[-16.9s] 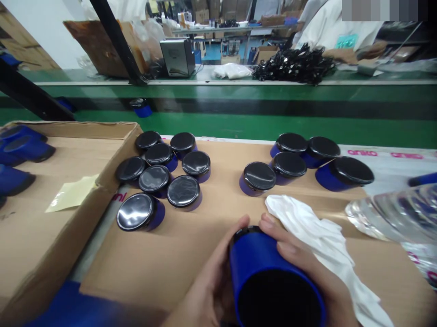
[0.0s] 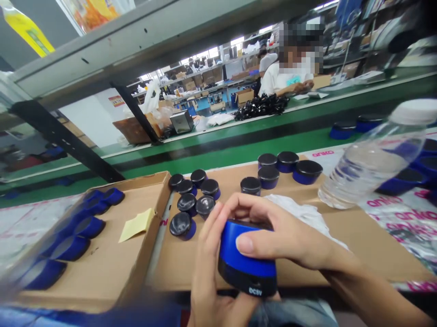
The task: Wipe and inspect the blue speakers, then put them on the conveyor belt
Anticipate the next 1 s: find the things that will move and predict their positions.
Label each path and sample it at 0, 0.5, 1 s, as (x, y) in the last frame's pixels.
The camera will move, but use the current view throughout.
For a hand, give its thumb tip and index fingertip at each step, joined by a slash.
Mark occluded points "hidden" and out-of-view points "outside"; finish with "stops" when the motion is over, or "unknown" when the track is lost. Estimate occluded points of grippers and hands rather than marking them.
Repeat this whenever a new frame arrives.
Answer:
blue speaker with black base: (248, 260) (234, 187) (235, 187)
left hand: (272, 266)/(217, 212) (258, 196)/(219, 171) (252, 201)/(218, 176)
right hand: (228, 249)/(222, 227) (223, 164)/(222, 178) (225, 164)/(224, 175)

